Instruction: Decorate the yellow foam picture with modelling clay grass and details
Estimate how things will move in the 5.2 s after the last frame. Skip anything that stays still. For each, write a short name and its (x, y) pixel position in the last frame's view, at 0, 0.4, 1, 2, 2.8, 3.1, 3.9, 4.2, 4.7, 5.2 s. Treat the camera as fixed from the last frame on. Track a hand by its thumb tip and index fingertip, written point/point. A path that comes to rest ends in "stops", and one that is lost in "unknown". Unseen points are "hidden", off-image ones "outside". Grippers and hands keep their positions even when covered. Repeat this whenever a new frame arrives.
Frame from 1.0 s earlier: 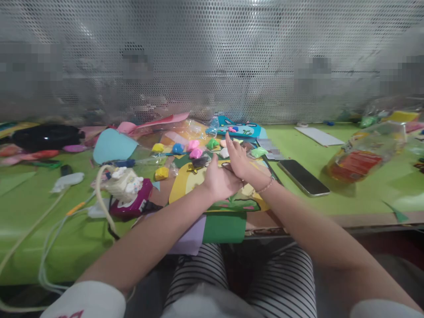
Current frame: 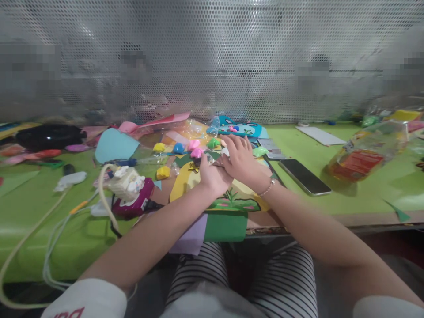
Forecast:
left hand: (205, 153)/(225, 153) (210, 155)/(238, 151) (211, 151)/(240, 147) (211, 151)/(238, 146) (207, 151)/(232, 155) (207, 150)/(231, 153) (213, 150)/(241, 148) stops
right hand: (227, 154)/(221, 137) (230, 148)/(224, 129) (231, 144)/(230, 123) (227, 145)/(232, 125) (236, 137)/(230, 132) (229, 146)/(221, 143) (227, 144)/(224, 137) (224, 148)/(222, 139) stops

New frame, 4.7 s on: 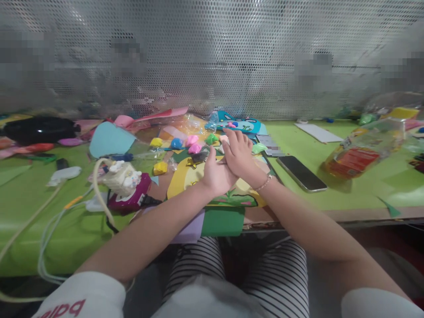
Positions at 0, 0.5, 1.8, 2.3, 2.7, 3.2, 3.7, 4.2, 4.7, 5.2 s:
thin black clay strand: hidden hidden (216, 168) (206, 160) (207, 156) (206, 156) (202, 156) (202, 157) (201, 155) (202, 159)
left hand: (210, 146)/(237, 144) (210, 147)/(237, 145) (202, 146)/(226, 145) (186, 141)/(214, 134) (185, 140)/(215, 134) (184, 139)/(211, 133) (180, 139)/(207, 129) stops
right hand: (224, 142)/(221, 133) (224, 144)/(221, 134) (219, 167)/(216, 171) (217, 170)/(204, 163) (219, 170)/(201, 159) (216, 170)/(200, 159) (219, 161)/(202, 151) (214, 163)/(200, 151) (214, 161)/(202, 150) (213, 166)/(199, 153)

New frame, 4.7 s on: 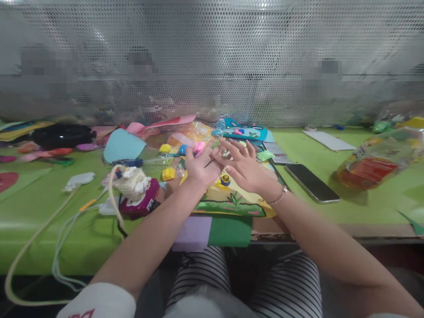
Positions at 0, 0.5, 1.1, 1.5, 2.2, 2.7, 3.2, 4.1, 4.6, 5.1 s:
thin black clay strand: (210, 163) (211, 166) (213, 163) (214, 163) (210, 165) (212, 169) (215, 175) (214, 174) (221, 164) (238, 159)
left hand: (188, 146)/(214, 136) (187, 146)/(214, 136) (186, 146)/(213, 136) (186, 146)/(212, 136) (186, 145)/(213, 134) (190, 145)/(216, 137) (206, 147)/(232, 146) (197, 146)/(224, 141) (200, 146)/(227, 146) (198, 135)/(229, 138)
right hand: (223, 169)/(211, 158) (222, 174)/(208, 160) (221, 180)/(205, 166) (221, 180)/(204, 166) (222, 174)/(207, 159) (217, 175)/(207, 166) (216, 177)/(216, 179) (213, 177)/(211, 177) (217, 168)/(217, 168) (235, 149)/(237, 148)

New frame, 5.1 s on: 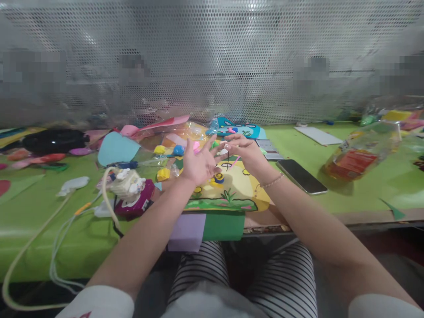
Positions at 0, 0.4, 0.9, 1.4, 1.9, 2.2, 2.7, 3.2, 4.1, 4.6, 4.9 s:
left hand: (188, 135)/(219, 137) (233, 164)/(230, 161) (236, 170)/(233, 171) (235, 168)/(228, 171) (234, 166)/(231, 170) (235, 168)/(234, 168) (235, 165)/(231, 168) (233, 164)/(232, 167) (234, 166)/(229, 169) (234, 165)/(231, 168) (234, 165)/(226, 167)
right hand: (225, 147)/(227, 146) (228, 144)/(229, 144) (231, 141)/(232, 142) (231, 139)/(233, 143) (232, 137)/(233, 140) (232, 137)/(232, 141) (231, 139)/(232, 143) stops

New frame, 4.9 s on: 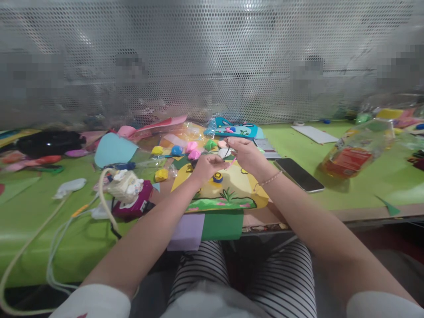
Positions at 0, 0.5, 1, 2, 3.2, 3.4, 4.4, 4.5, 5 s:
thin black clay strand: (228, 152) (228, 154) (230, 155) (233, 187) stops
left hand: (232, 165)/(224, 167) (228, 157)/(227, 166) (212, 145)/(221, 162) (218, 149)/(221, 164) (217, 151)/(223, 165) (217, 151)/(223, 165) (225, 156)/(225, 160) (222, 154)/(225, 164) (219, 153)/(225, 165)
right hand: (228, 141)/(227, 143) (228, 141)/(228, 143) (230, 140)/(231, 142) (233, 179)/(234, 176) stops

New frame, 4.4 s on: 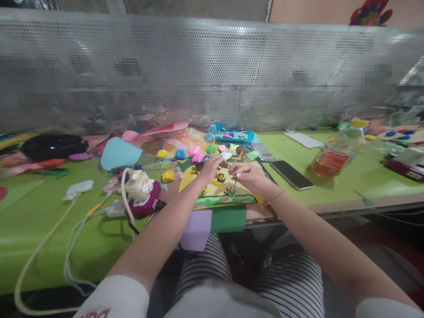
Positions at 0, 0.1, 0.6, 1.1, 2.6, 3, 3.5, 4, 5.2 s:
left hand: (228, 158)/(228, 162) (226, 156)/(227, 165) (223, 155)/(227, 166) (223, 154)/(227, 166) (223, 154)/(228, 167) (223, 154)/(228, 167) (228, 163)/(223, 168) (223, 199)/(227, 203) (235, 208)/(235, 202)

